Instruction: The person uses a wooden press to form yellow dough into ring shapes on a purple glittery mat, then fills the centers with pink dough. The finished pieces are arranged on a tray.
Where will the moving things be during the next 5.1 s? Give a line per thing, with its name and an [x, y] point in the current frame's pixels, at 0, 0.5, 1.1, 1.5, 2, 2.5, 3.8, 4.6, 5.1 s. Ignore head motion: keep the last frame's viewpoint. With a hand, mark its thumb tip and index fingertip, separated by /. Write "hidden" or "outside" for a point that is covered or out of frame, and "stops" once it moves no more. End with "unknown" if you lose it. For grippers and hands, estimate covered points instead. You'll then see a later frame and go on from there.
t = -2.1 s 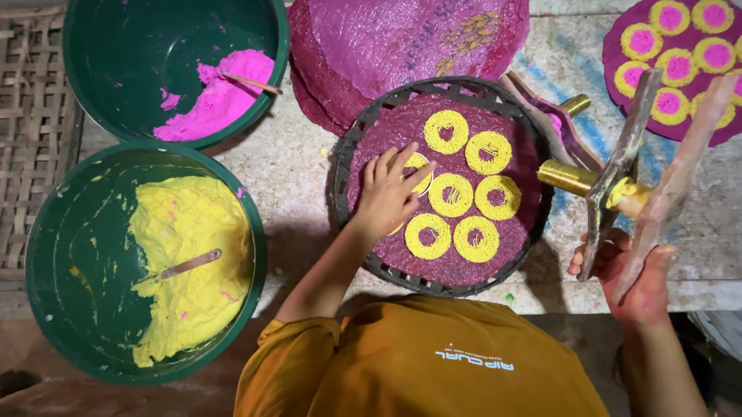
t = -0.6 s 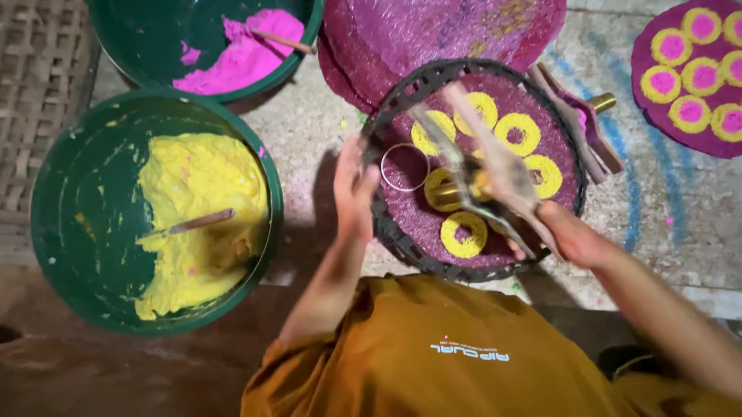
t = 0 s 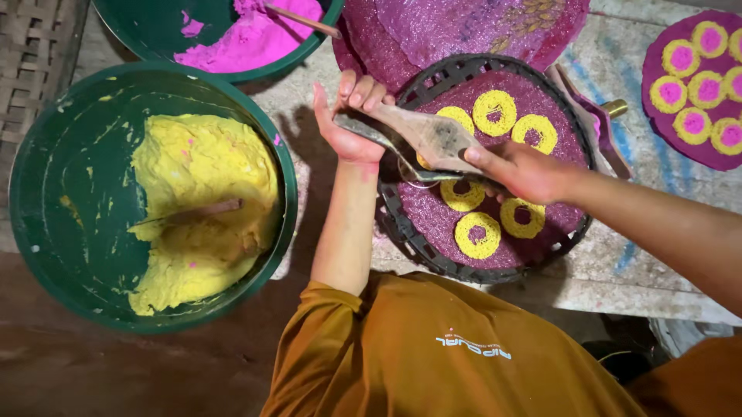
wooden press with brass barrel (yellow dough): [438, 141] [445, 135] [486, 150] [618, 157] [663, 230] [648, 214] stops
wooden press with brass barrel (pink dough): [590, 119] [590, 119] [590, 119] [590, 119] [590, 119] [590, 119] [452, 136] [496, 153] [492, 140]
thin white ring mold: [420, 167] [420, 167] [420, 167] [419, 164] [352, 196] [347, 215] stops
left hand: [316, 86]/[345, 100] [345, 76]/[362, 91] [390, 112]/[416, 102] [428, 192]/[418, 122] [383, 213]/[344, 166] [370, 226]/[331, 187] [365, 66]/[385, 90] [424, 85]/[436, 105] [428, 58]/[440, 79]
right hand: [471, 153]/[476, 180] [474, 149]/[487, 162] [538, 164]/[543, 192] [674, 203]/[595, 214] [646, 254]/[674, 271] [610, 180]/[661, 151] [490, 147]/[492, 172] [535, 169]/[536, 185] [533, 149]/[529, 172]

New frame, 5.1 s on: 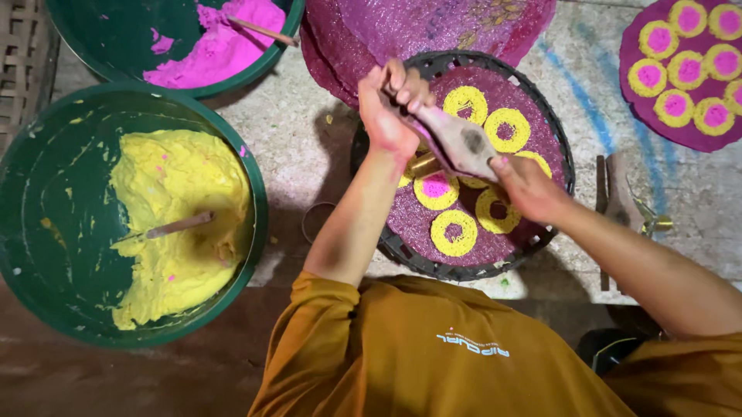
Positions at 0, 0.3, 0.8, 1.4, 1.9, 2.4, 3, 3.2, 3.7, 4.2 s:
wooden press with brass barrel (pink dough): [461, 144] [459, 110] [457, 96] [474, 64] [396, 353] [115, 293] [67, 31] [83, 28] [79, 16] [74, 131]
wooden spatula with pink dough: [262, 30] [262, 30] [262, 30] [262, 30] [262, 30] [262, 30] [204, 29] [203, 37] [172, 79] [109, 101]
left hand: [376, 69]/[391, 89] [374, 34]/[386, 57] [372, 27]/[393, 40] [421, 138]/[407, 96] outside outside/[76, 384] [62, 60]/[64, 49] [64, 44]/[19, 19] [71, 40]/[41, 17] [46, 155]/[14, 118]
right hand: [493, 155]/[495, 177] [490, 119]/[496, 118] [489, 112]/[493, 123] [515, 124]/[504, 118] outside/[426, 395] [147, 269]/[138, 259] [215, 42]/[216, 31] [213, 46]/[208, 35] [190, 88]/[157, 79] [121, 94]/[91, 85]

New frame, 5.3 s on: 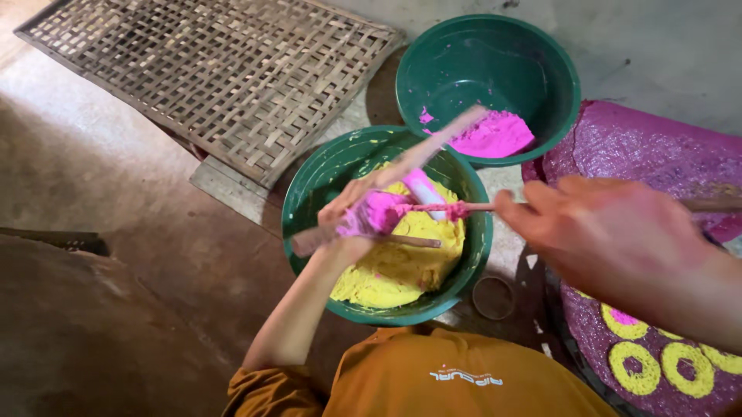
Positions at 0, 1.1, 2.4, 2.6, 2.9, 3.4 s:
wooden press with brass barrel (pink dough): [373, 206] [376, 215] [349, 148] [306, 120] [394, 147] [489, 274]
wooden spatula with pink dough: [475, 207] [465, 222] [418, 205] [469, 141] [477, 101] [477, 101]
left hand: [403, 207]/[391, 174] [402, 221]/[398, 191] [363, 149]/[341, 124] [328, 139]/[319, 127] [396, 197]/[397, 178] [489, 301]/[496, 281]
right hand: [539, 227]/[491, 194] [539, 243]/[489, 214] [436, 227]/[419, 196] [486, 163]/[478, 138] [477, 111]/[486, 66] [599, 300]/[577, 284]

